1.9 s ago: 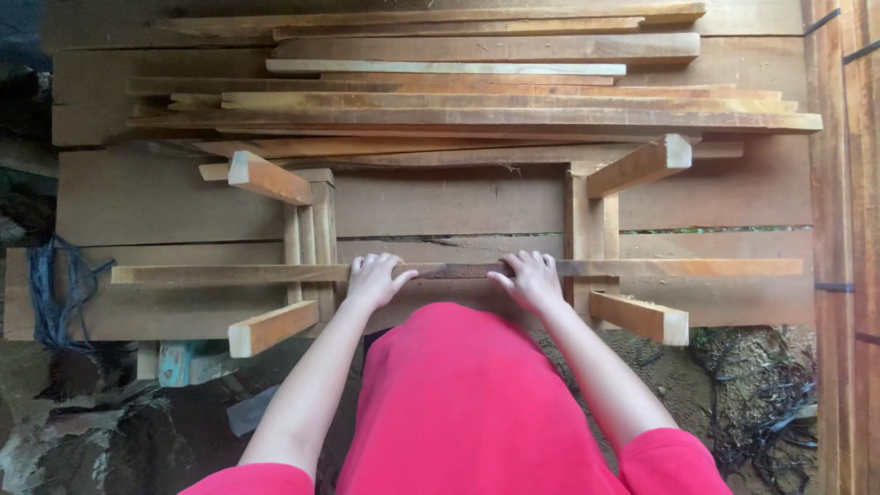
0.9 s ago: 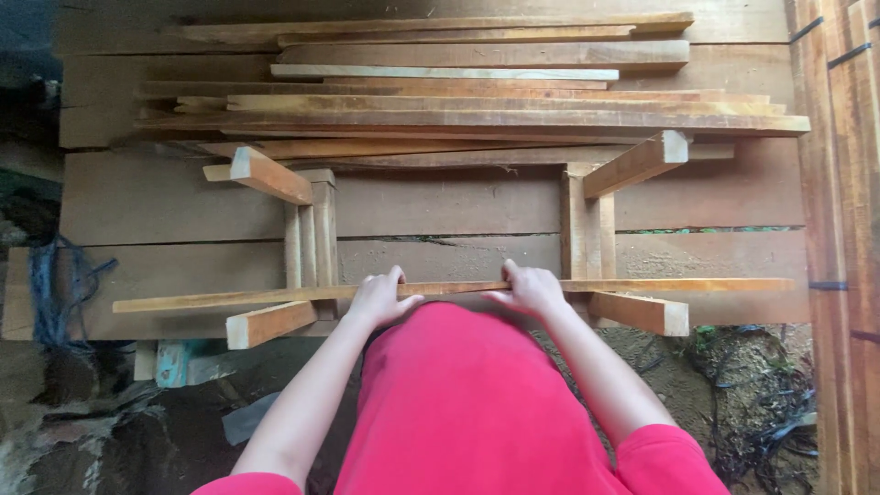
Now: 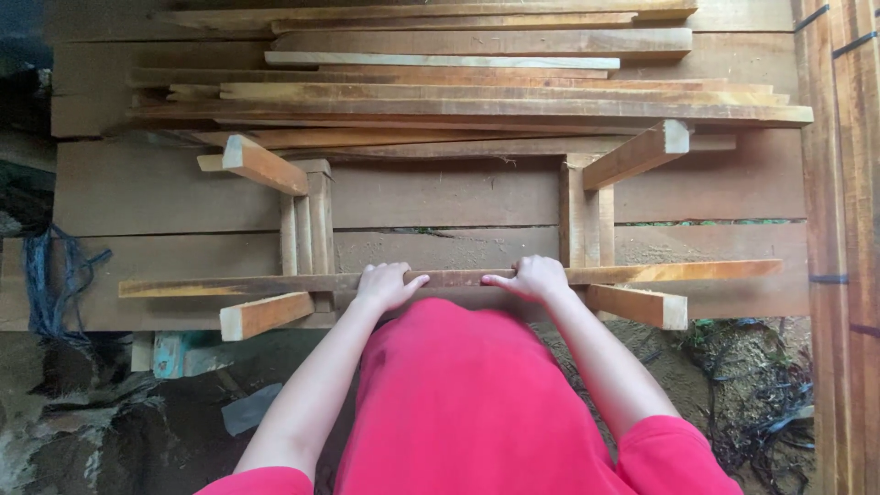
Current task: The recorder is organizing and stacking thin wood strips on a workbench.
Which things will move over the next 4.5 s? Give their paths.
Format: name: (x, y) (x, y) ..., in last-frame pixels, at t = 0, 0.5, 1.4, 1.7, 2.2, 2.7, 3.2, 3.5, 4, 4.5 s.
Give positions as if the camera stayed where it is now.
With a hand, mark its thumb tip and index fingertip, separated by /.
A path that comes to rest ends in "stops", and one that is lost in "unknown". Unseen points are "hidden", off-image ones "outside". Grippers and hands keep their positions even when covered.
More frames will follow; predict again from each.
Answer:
long brown wood strip: (470, 110) (470, 110) (468, 63) (474, 135) (472, 174) (467, 205) (466, 221) (462, 260) (461, 268) (460, 255)
left hand: (423, 278)/(408, 278) (421, 231)/(413, 231) (379, 85)/(377, 41) (407, 155)/(406, 125) (408, 195)/(410, 170) (422, 214)/(423, 196) (438, 239)/(421, 213) (428, 284)/(418, 246) (428, 293)/(416, 263) (423, 291)/(418, 252)
right hand: (485, 281)/(515, 282) (504, 214)/(513, 218) (551, 79)/(562, 40) (550, 148)/(557, 112) (525, 184)/(528, 153) (508, 210)/(509, 192) (491, 216)/(509, 219) (487, 256)/(504, 252) (469, 261)/(491, 267) (475, 262)/(486, 244)

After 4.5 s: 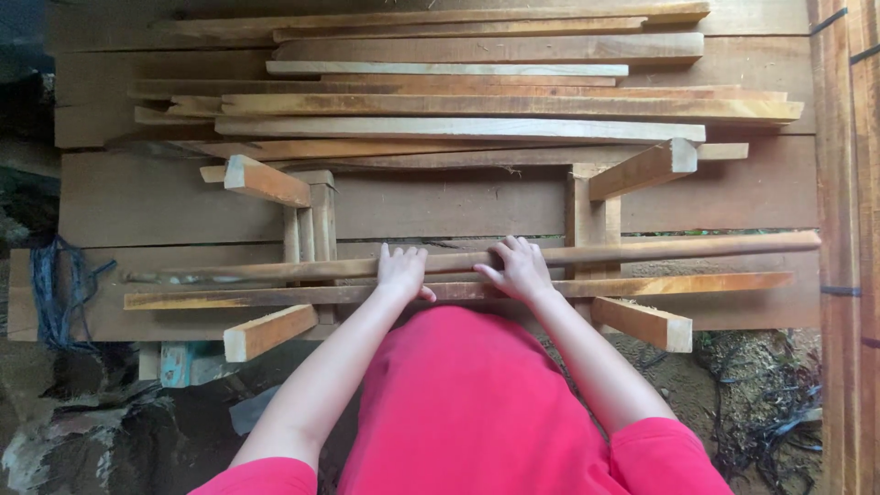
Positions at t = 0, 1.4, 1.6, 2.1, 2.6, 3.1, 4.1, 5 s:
pale whitish wood strip: (461, 128) (461, 128) (461, 128) (461, 128) (461, 128) (461, 128) (453, 136) (452, 199)
left hand: (427, 297)/(422, 257) (430, 290)/(421, 253) (433, 297)/(421, 263) (434, 299)/(421, 273) (434, 296)/(422, 271) (437, 297)/(423, 272) (411, 154)/(402, 125) (382, 218)/(379, 189)
right hand: (480, 269)/(490, 251) (471, 273)/(487, 264) (466, 280)/(493, 274) (464, 282)/(494, 275) (464, 282)/(494, 274) (465, 276)/(495, 273) (495, 152)/(506, 116) (524, 223)/(531, 191)

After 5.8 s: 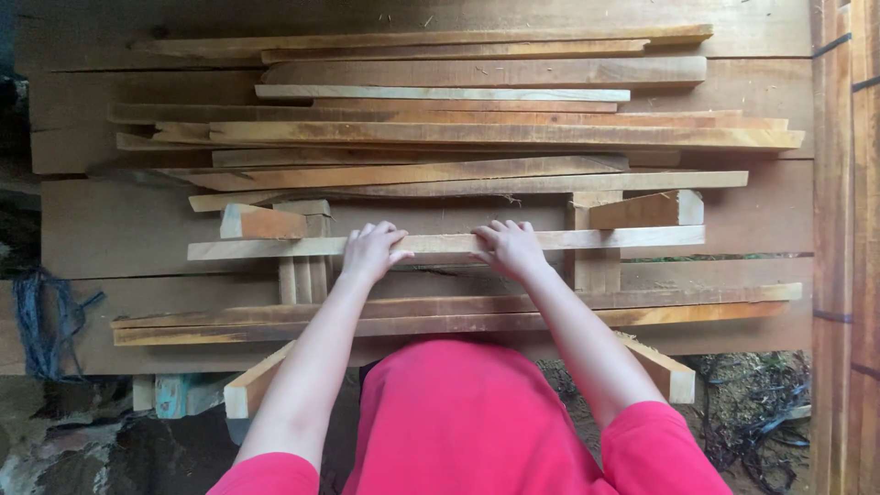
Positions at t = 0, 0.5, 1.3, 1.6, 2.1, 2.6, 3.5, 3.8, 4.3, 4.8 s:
pale whitish wood strip: (447, 243) (445, 245) (448, 292) stops
yellow-orange wood strip with a brown side: (505, 133) (505, 133) (505, 133) (505, 133) (505, 133) (505, 133) (505, 133) (472, 109) (472, 160) (458, 258)
left hand: (404, 255)/(404, 236) (446, 317)/(415, 245) (442, 324)/(419, 283) (438, 322)/(419, 283) (443, 327)/(419, 277) (438, 322)/(420, 281) (404, 165)/(390, 122) (378, 120)/(372, 86) (434, 178)/(415, 155) (406, 283)/(390, 261)
right hand: (475, 255)/(477, 232) (451, 249)/(458, 238) (450, 297)/(461, 286) (453, 305)/(480, 296) (453, 304)/(484, 298) (450, 302)/(484, 294) (498, 164)/(515, 120) (510, 124)/(529, 111) (491, 189)/(530, 146) (484, 282)/(510, 257)

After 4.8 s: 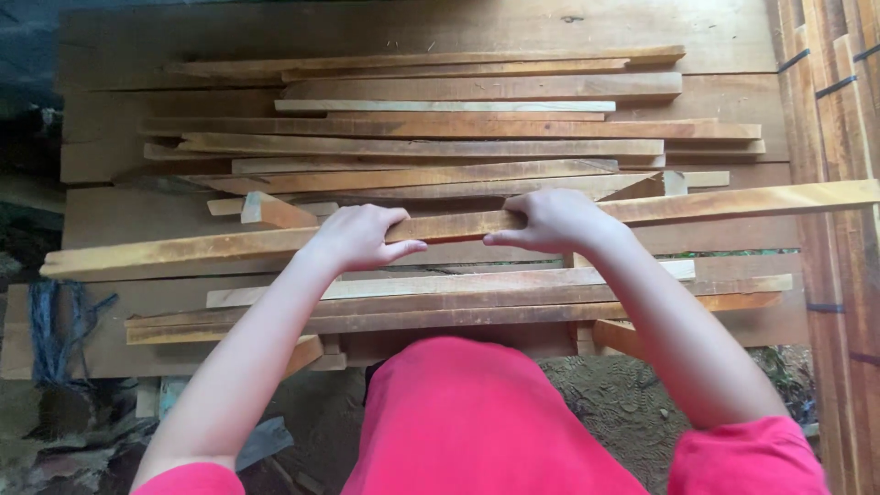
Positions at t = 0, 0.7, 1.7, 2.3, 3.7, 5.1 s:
yellow-orange wood strip with a brown side: (465, 226) (458, 240) (452, 264) (458, 259) (451, 272) (451, 272)
left hand: (418, 247)/(402, 233) (418, 254)/(416, 238) (438, 311)/(415, 244) (439, 311)/(429, 251) (403, 206)/(392, 172) (392, 144)/(379, 117)
right hand: (490, 244)/(512, 227) (473, 248)/(480, 235) (464, 266)/(479, 260) (461, 265)/(472, 248) (484, 204)/(490, 163) (505, 143)/(514, 118)

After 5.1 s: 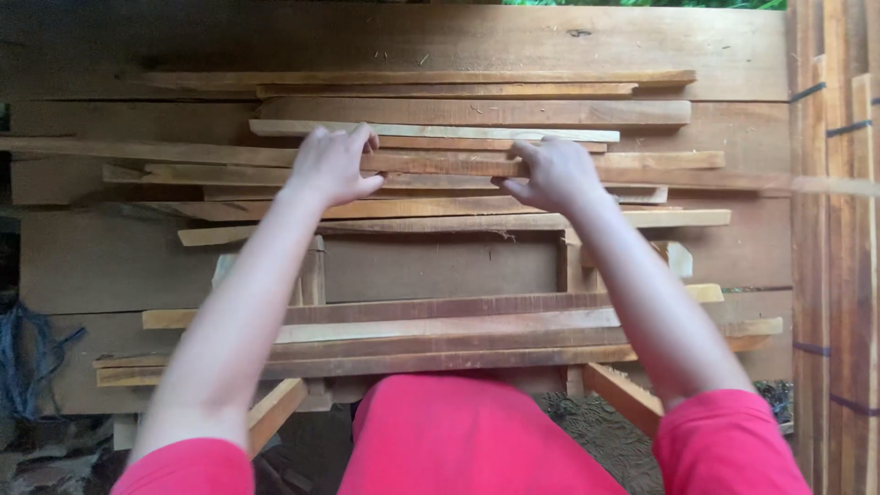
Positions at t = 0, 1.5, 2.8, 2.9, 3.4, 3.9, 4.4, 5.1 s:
long reddish-orange wood strip: (445, 164) (455, 276) (456, 311) (455, 310) (454, 336) (458, 350) (456, 358) (455, 357)
left hand: (380, 180)/(366, 149) (416, 288)/(412, 266) (412, 312)/(411, 307) (415, 318)/(411, 296) (414, 348)/(409, 320) (416, 365)/(407, 348) (410, 375)/(414, 350) (413, 375)/(415, 351)
right hand: (505, 185)/(515, 157) (470, 282)/(480, 261) (482, 325)/(483, 315) (480, 326)/(482, 304) (478, 342)/(485, 327) (482, 365)/(491, 346) (488, 379)/(483, 355) (489, 374)/(485, 351)

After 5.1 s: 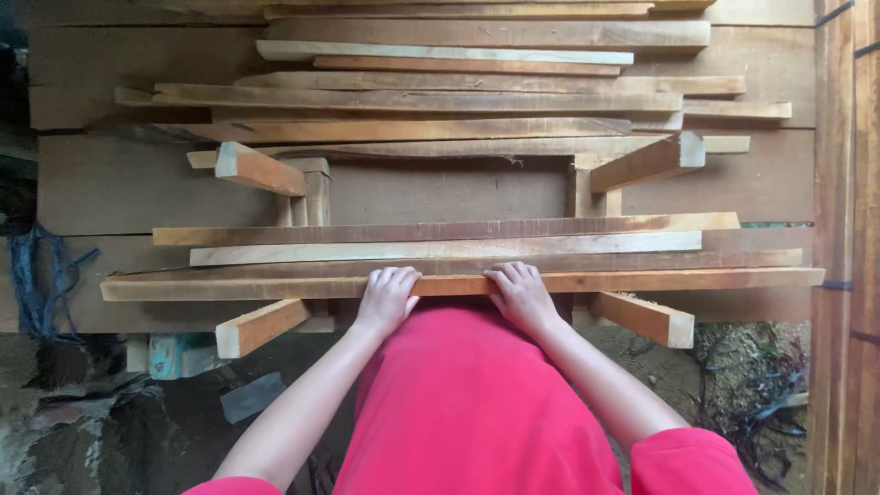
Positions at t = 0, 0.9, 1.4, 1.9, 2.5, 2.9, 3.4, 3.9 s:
left hand: (415, 299)/(418, 275) (426, 298)/(435, 273) (428, 298)/(434, 271) (429, 296)/(429, 279) (431, 296)/(436, 272) (422, 299)/(431, 273) (445, 266)/(435, 244) (432, 217)/(415, 225)
right hand: (492, 297)/(488, 273) (486, 299)/(482, 273) (486, 299)/(485, 273) (476, 298)/(484, 284) (479, 299)/(472, 274) (480, 302)/(473, 274) (463, 261)/(472, 238) (469, 205)/(494, 225)

